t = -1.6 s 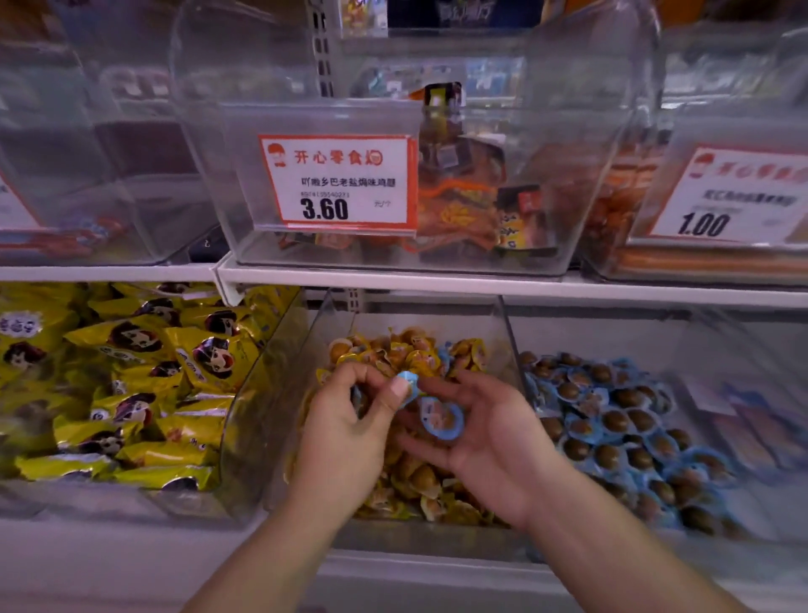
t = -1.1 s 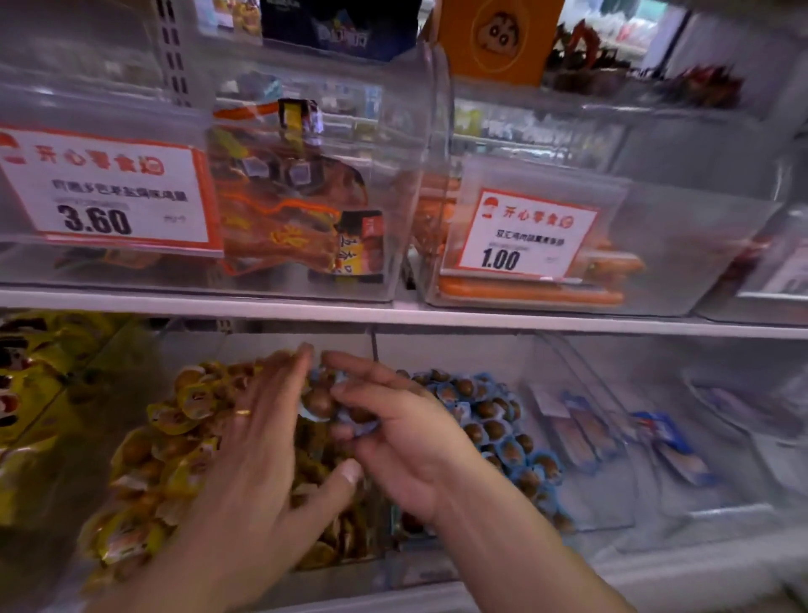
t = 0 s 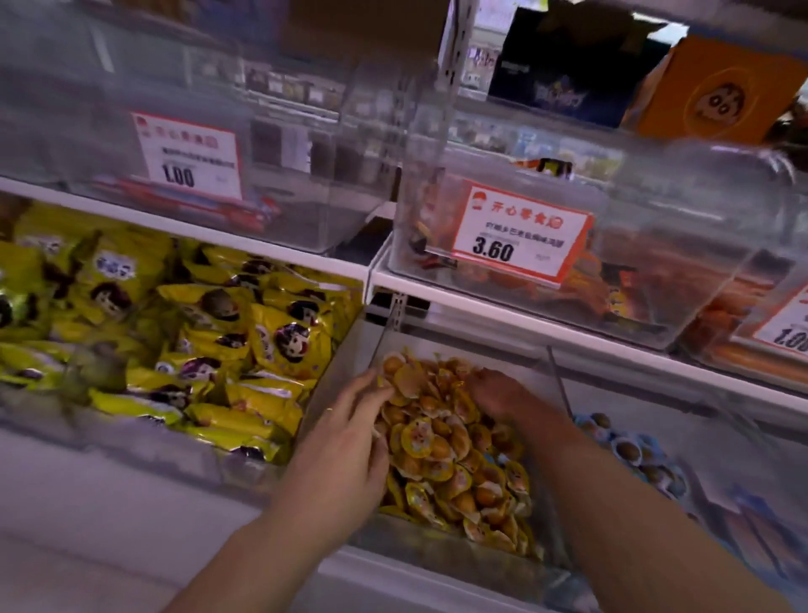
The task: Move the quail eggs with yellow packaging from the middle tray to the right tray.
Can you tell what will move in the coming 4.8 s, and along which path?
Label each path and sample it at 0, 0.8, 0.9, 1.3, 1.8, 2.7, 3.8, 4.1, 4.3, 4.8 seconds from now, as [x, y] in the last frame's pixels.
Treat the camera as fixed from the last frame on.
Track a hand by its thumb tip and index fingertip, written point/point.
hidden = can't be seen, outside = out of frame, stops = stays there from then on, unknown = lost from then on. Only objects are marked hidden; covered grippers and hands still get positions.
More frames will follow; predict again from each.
bunch of blue-wrapped quail eggs: hidden hidden hidden hidden hidden hidden [437, 393] [506, 408] [566, 433] hidden
left hand: [387, 436]/[399, 385] [450, 501]/[455, 445] [444, 480]/[446, 445] [431, 479]/[434, 421] [438, 437]/[434, 405] [427, 406]/[447, 395] [437, 371]/[454, 372] [512, 401]/[530, 389] [593, 456]/[587, 391] [543, 486]/[535, 466]
right hand: [465, 375]/[471, 388] [453, 332]/[443, 368] [438, 328]/[424, 375] [439, 445]/[410, 402] [457, 462]/[462, 434] [474, 415]/[463, 394] [483, 406]/[473, 387] [520, 398]/[481, 390] [567, 400]/[543, 388] [723, 474]/[702, 503]

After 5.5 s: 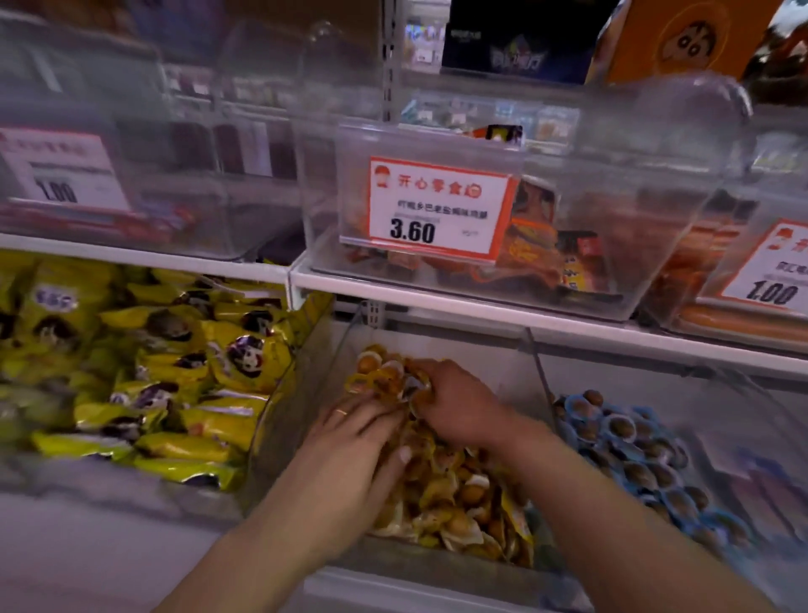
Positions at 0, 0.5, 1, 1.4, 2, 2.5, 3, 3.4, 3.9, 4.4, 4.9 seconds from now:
blue-wrapped quail egg: hidden hidden hidden hidden hidden hidden [382, 415] [396, 409] [597, 408] hidden hidden
blue-wrapped quail egg: hidden hidden hidden hidden hidden hidden [425, 444] [463, 386] hidden hidden hidden
left hand: [406, 450]/[408, 418] [380, 432]/[404, 388] [425, 474]/[390, 399] [451, 459]/[376, 375] [429, 452]/[402, 436] [413, 442]/[435, 410] [366, 390]/[390, 381] [390, 404]/[399, 383] [533, 465]/[517, 393] [541, 519]/[536, 469] [512, 468]/[498, 452]
right hand: [411, 397]/[403, 375] [427, 414]/[440, 427] [414, 385]/[412, 409] [410, 353]/[390, 367] [442, 394]/[421, 386] [461, 444]/[434, 417] [414, 460]/[414, 415] [461, 380]/[453, 383] [583, 378]/[569, 378] [677, 400]/[658, 386] [562, 410]/[521, 404]

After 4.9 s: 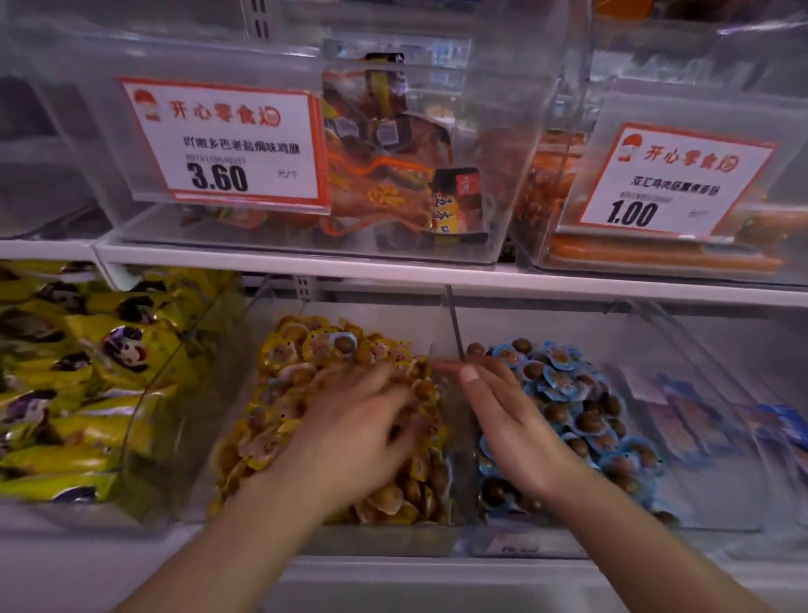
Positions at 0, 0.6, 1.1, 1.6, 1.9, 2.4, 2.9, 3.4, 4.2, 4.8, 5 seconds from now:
blue-wrapped quail egg: hidden hidden [188, 391] [144, 383] [135, 377] [142, 386] [491, 384] hidden hidden hidden hidden
blue-wrapped quail egg: [342, 343] [342, 343] [359, 336] [377, 330] [376, 333] [373, 340] [476, 362] hidden hidden hidden hidden
left hand: [422, 430]/[414, 415] [436, 479]/[425, 449] [200, 384]/[164, 350] [126, 361]/[155, 366] [143, 365]/[147, 361] [173, 367]/[162, 358] [354, 392]/[376, 361] [420, 392]/[415, 354] [353, 422]/[352, 352] [384, 404]/[392, 362] [383, 393]/[400, 361]
right hand: [466, 365]/[431, 364] [456, 365]/[431, 365] [276, 373]/[267, 366] [352, 340]/[348, 344] [316, 346]/[336, 334] [350, 336]/[338, 325] [468, 336]/[455, 326] [531, 334]/[512, 317] [472, 358]/[446, 345] [463, 361]/[438, 352] [464, 361]/[440, 353]

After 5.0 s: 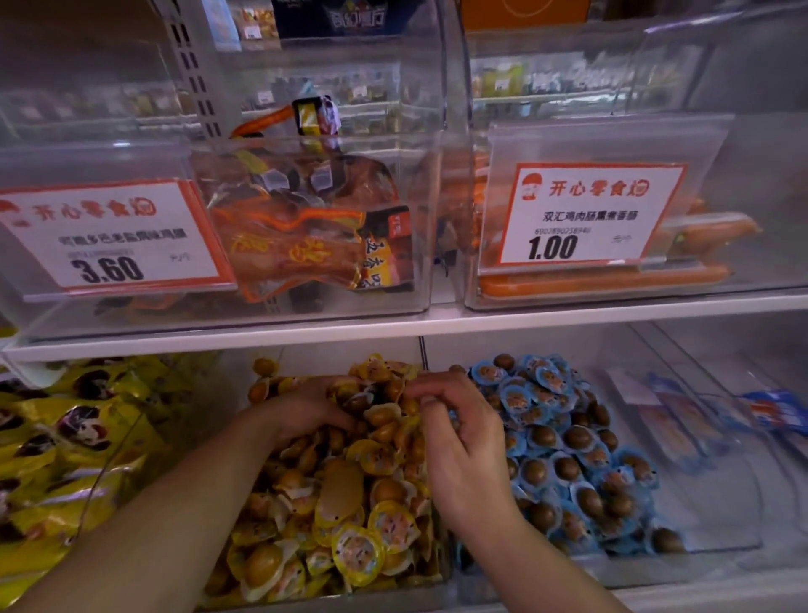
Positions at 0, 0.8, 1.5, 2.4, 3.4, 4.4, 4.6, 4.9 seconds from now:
bunch of blue-wrapped quail eggs: hidden [346, 497] [340, 435] hidden [261, 456] [589, 393] hidden hidden
blue-wrapped quail egg: hidden hidden hidden hidden [318, 416] [541, 401] hidden hidden
left hand: [364, 432]/[379, 397] [255, 432]/[283, 418] [371, 454]/[359, 442] [288, 496]/[285, 456] [286, 456]/[283, 451] [429, 441]/[439, 381] [392, 428]/[405, 401] [424, 494]/[416, 434]
right hand: [431, 398]/[405, 394] [432, 401]/[406, 396] [431, 400]/[408, 394] [376, 467]/[363, 440] [321, 410]/[309, 422] [534, 391]/[530, 394] [633, 386]/[608, 414] [558, 379]/[534, 384]

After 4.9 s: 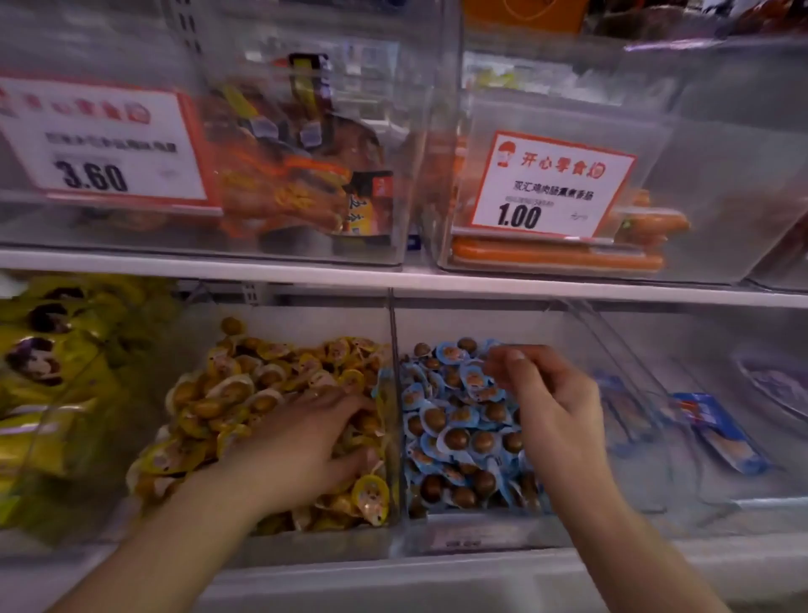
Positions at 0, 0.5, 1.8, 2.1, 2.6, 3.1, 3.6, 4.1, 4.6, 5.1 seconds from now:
bunch of blue-wrapped quail eggs: hidden hidden hidden hidden [161, 385] [136, 422] [171, 482] [186, 465] [190, 453] [221, 437]
left hand: [377, 452]/[375, 399] [295, 382]/[295, 381] [352, 430]/[356, 414] [339, 449]/[329, 431] [151, 372]/[191, 376] [139, 389]/[152, 377] [176, 448]/[182, 430] [185, 435]/[197, 423] [187, 421]/[189, 406] [221, 413]/[226, 399]
right hand: [511, 352]/[489, 355] [401, 360]/[376, 347] [398, 365]/[374, 358] [396, 363]/[373, 357] [363, 378]/[350, 371] [290, 376]/[304, 367] [255, 368]/[285, 378] [238, 345]/[232, 363] [257, 405]/[265, 396] [261, 481]/[287, 420]

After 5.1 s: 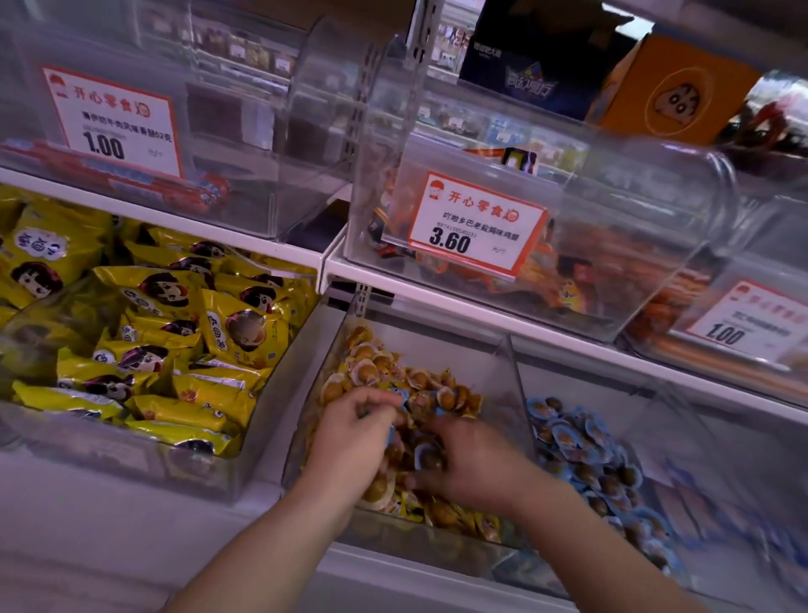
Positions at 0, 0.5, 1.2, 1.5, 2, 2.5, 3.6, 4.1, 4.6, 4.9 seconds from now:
bunch of blue-wrapped quail eggs: [390, 434] [401, 430] [402, 441] [403, 425] [413, 408] hidden hidden hidden hidden hidden
blue-wrapped quail egg: [428, 459] [435, 456] [447, 452] [449, 423] [446, 463] hidden hidden hidden hidden hidden
blue-wrapped quail egg: hidden hidden hidden hidden hidden hidden [392, 501] [392, 482] [392, 465] [401, 469]
left hand: [388, 413]/[404, 404] [394, 408]/[412, 400] [396, 417]/[418, 413] [396, 407]/[412, 400] [451, 409]/[430, 416] [500, 433]/[487, 360] [397, 430]/[410, 427] [413, 465]/[408, 450] [391, 440]/[404, 433] [400, 453]/[405, 446]
right hand: [402, 480]/[417, 432] [433, 450]/[434, 442] [446, 462]/[441, 417] [442, 432]/[447, 408] [453, 398]/[425, 409] [460, 398]/[437, 386] [461, 393]/[439, 386] [425, 399]/[433, 392] [376, 413]/[376, 377] [371, 408]/[380, 389]

